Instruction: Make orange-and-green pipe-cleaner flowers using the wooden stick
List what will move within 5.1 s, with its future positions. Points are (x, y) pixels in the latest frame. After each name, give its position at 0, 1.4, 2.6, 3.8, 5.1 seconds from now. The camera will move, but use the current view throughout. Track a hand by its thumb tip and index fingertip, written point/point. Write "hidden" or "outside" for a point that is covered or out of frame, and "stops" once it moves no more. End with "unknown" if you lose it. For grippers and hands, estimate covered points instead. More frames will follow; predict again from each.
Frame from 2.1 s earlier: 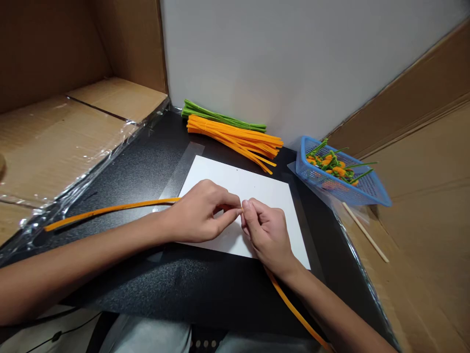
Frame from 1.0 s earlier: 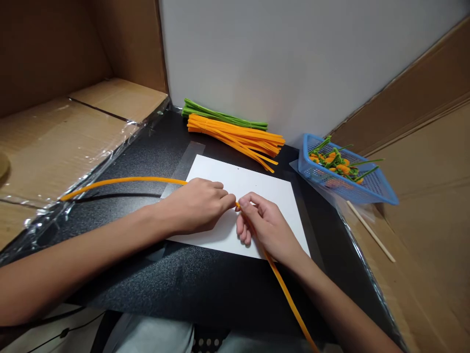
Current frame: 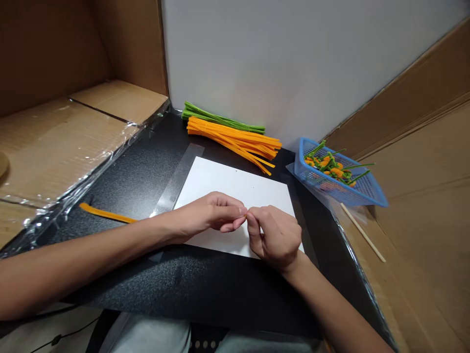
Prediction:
long joined orange pipe cleaner: (247, 212) (238, 210) (240, 203) (238, 205) (238, 210)
left hand: (250, 213)/(233, 230) (248, 201)/(227, 222) (240, 205)/(237, 216) (238, 210)/(231, 223) (233, 214)/(223, 219)
right hand: (247, 216)/(243, 220) (237, 213)/(240, 224) (246, 203)/(239, 211) (242, 209)/(237, 216) (238, 212)/(240, 222)

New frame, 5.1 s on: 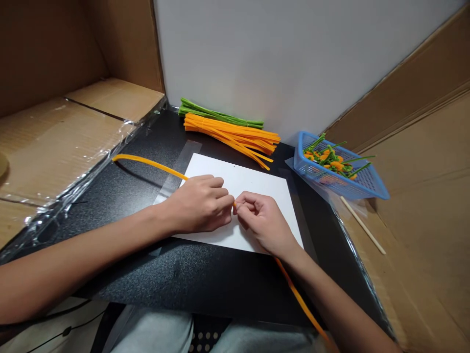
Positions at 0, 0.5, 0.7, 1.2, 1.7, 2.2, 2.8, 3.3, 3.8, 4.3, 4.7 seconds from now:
long joined orange pipe cleaner: (235, 205) (237, 200) (237, 200) (235, 200) (236, 202) (236, 206) (234, 209) (232, 204) (235, 197) (238, 185) (258, 189)
left hand: (231, 208)/(221, 214) (234, 203)/(234, 217) (234, 201)/(236, 216) (232, 204)/(232, 217) (230, 204)/(229, 214) (228, 210)/(222, 219) (227, 209)/(215, 212) (226, 200)/(221, 204) (227, 191)/(222, 192) (208, 170)/(210, 173) (186, 154)/(193, 160)
right hand: (236, 206)/(237, 217) (241, 204)/(236, 212) (240, 205)/(236, 212) (240, 206)/(235, 211) (239, 203)/(236, 213) (236, 206)/(238, 216) (233, 207)/(234, 217) (234, 198)/(232, 211) (236, 197)/(240, 211) (247, 197)/(247, 208) (326, 222)/(320, 230)

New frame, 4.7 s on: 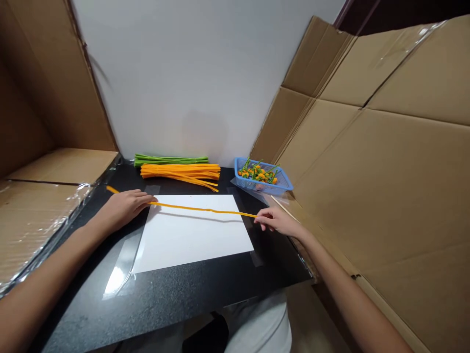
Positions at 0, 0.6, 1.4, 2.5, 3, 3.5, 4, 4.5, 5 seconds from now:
long joined orange pipe cleaner: (209, 210) (208, 208) (174, 181) (157, 191) (158, 192) (162, 192) (164, 192) (169, 184) (164, 150)
thin wooden stick: (286, 211) (286, 211) (241, 196) (217, 200) (213, 203) (211, 208) (209, 210) (215, 219) (220, 218)
left hand: (147, 200)/(155, 203) (131, 203)/(127, 202) (191, 212)/(202, 206) (191, 204)/(201, 194) (195, 209)/(202, 204) (197, 211)/(203, 206) (202, 212)/(205, 210) (201, 218)/(202, 224) (198, 222)/(199, 225)
right hand: (255, 218)/(257, 225) (284, 208)/(283, 209) (237, 202)/(239, 193) (217, 190)/(211, 185) (207, 199)/(207, 206) (209, 199)/(210, 214) (206, 201)/(211, 218) (204, 218)/(217, 228) (194, 229)/(199, 230)

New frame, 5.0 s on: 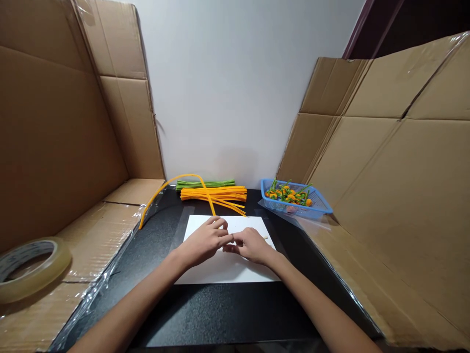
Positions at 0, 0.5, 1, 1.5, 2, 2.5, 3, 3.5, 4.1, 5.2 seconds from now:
long joined orange pipe cleaner: (200, 176) (224, 192) (226, 175) (193, 182) (148, 297) (172, 331) (198, 318) (222, 335) (287, 337) (272, 291)
thin wooden stick: (248, 239) (247, 233) (247, 233) (248, 234) (244, 225) (247, 224) (246, 214) (236, 217) (262, 274) (247, 217)
left hand: (227, 241)/(229, 244) (226, 230)/(233, 225) (231, 234)/(231, 231) (229, 230)/(224, 225) (224, 225)/(219, 223) (225, 226)/(218, 227) (228, 227)/(228, 240) (225, 226)/(226, 241) (233, 257)/(221, 265) (226, 223)/(222, 238)
right hand: (224, 248)/(229, 250) (232, 226)/(232, 237) (230, 229)/(233, 242) (229, 230)/(225, 230) (225, 234)/(224, 234) (226, 233)/(222, 224) (232, 229)/(228, 227) (228, 231)/(225, 233) (233, 255)/(234, 255) (229, 233)/(230, 229)

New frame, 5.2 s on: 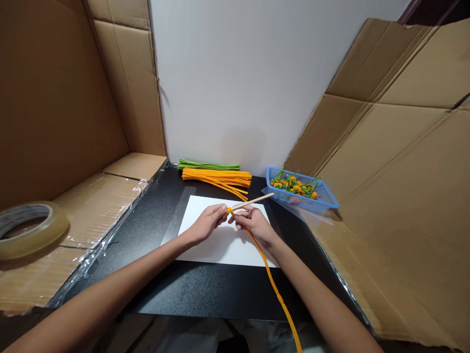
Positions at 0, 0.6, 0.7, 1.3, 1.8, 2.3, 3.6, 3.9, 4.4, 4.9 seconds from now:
long joined orange pipe cleaner: (270, 277) (285, 285) (289, 282) (312, 330) (274, 275) (285, 275) (271, 270) (280, 274) (279, 271) (273, 270)
thin wooden stick: (251, 202) (251, 241) (248, 235) (242, 206) (260, 214) (253, 246) (258, 211) (256, 249) (241, 213) (246, 203)
left hand: (229, 206)/(223, 220) (230, 231)/(217, 239) (228, 227)/(216, 236) (224, 209)/(221, 224) (231, 213)/(219, 224) (230, 232)/(216, 238) (231, 206)/(219, 217) (232, 224)/(215, 231) (223, 210)/(216, 220) (225, 202)/(219, 219)
right hand: (231, 216)/(232, 213) (230, 228)/(233, 232) (230, 223)/(233, 229) (230, 217)/(227, 216) (232, 222)/(231, 227) (234, 232)/(236, 235) (232, 220)/(229, 224) (234, 231)/(235, 232) (236, 214)/(233, 216) (232, 217)/(230, 217)

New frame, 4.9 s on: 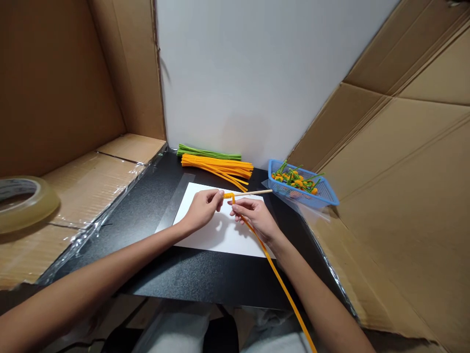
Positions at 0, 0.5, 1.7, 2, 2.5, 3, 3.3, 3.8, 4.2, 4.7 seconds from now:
long joined orange pipe cleaner: (270, 261) (284, 266) (298, 310) (297, 309) (295, 300) (297, 305) (297, 309) (298, 309) (297, 311) (298, 319)
thin wooden stick: (248, 193) (256, 234) (245, 203) (242, 194) (244, 202) (248, 203) (246, 198) (243, 205) stops
left hand: (225, 191)/(218, 207) (231, 214)/(214, 219) (232, 206)/(222, 217) (232, 202)/(223, 221) (225, 189)/(224, 211) (231, 207)/(225, 209) (234, 211)/(228, 222) (233, 204)/(229, 199) (227, 206)/(222, 210) (225, 209)/(220, 210)
right hand: (232, 207)/(230, 206) (232, 223)/(232, 223) (235, 206)/(232, 206) (235, 206)/(231, 206) (237, 205)/(234, 205) (236, 205)/(235, 205) (235, 207)/(231, 210) (234, 208)/(233, 211) stops

